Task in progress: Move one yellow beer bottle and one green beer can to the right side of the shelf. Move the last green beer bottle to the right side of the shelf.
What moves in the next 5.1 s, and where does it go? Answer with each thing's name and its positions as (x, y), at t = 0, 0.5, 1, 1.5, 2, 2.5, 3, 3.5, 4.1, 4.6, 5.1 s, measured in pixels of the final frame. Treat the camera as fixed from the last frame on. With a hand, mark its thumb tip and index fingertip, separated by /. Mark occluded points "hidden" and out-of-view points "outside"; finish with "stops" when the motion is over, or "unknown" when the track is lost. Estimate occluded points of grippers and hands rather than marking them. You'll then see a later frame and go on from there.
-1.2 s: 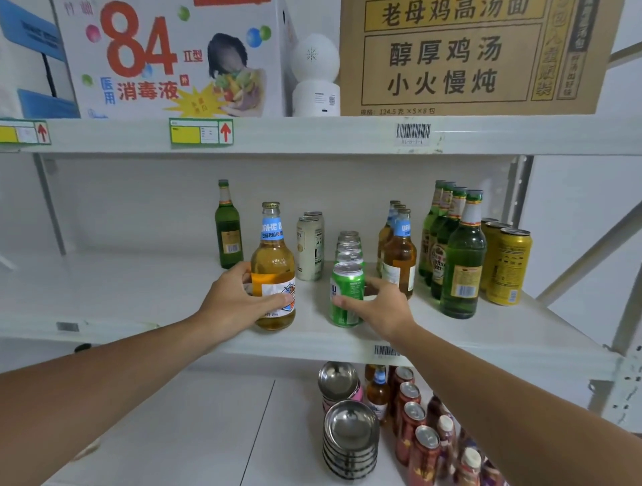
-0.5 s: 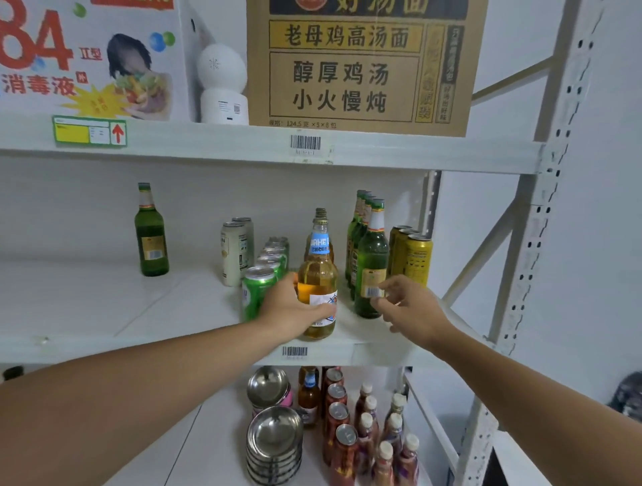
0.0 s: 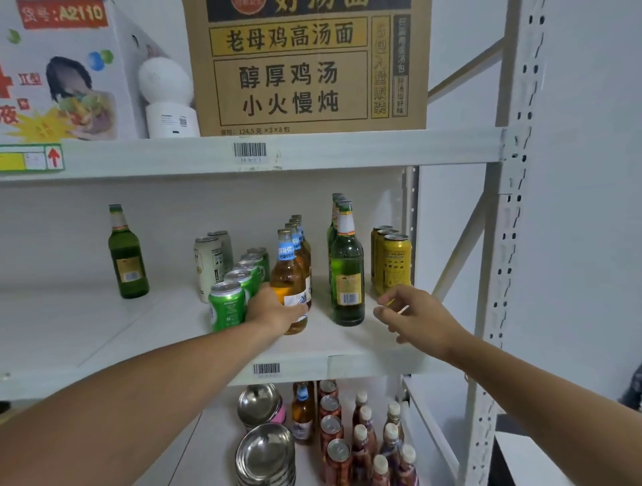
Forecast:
green glass beer bottle: (126, 256) (126, 256) (126, 256) (126, 256) (126, 256) (126, 256) (128, 254) (107, 268) (132, 286) (255, 301) (350, 283)
left hand: (307, 308)/(284, 291) (307, 318)/(285, 296) (145, 359)/(145, 345) outside outside outside outside outside/(0, 279) (58, 306)/(74, 282) (159, 328)/(161, 305) (169, 321)/(170, 302)
right hand: (374, 306)/(379, 302) (356, 319)/(359, 315) (235, 341)/(242, 334) (78, 336)/(107, 313) (64, 309)/(107, 287) (96, 278)/(138, 258) (109, 265)/(135, 251) (85, 279)/(112, 261) (104, 306)/(136, 273) (228, 321)/(255, 284) (326, 294)/(358, 264)

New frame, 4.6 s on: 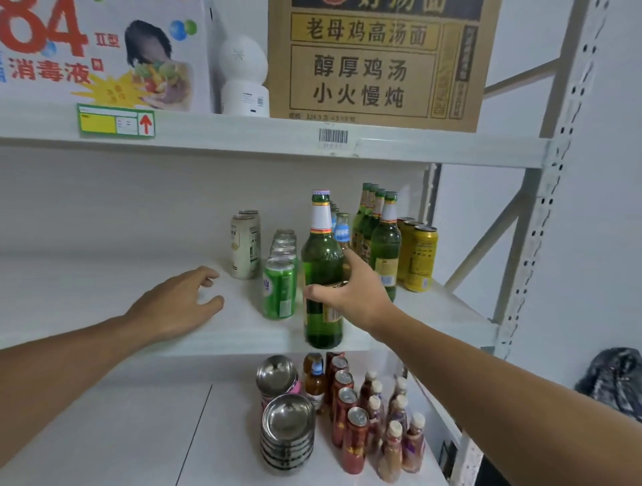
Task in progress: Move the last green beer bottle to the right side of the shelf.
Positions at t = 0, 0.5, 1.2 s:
green glass beer bottle: (323, 277) (398, 267) (394, 265)
right hand: (304, 292)/(321, 261) (379, 274)/(404, 250) (375, 273)/(397, 259)

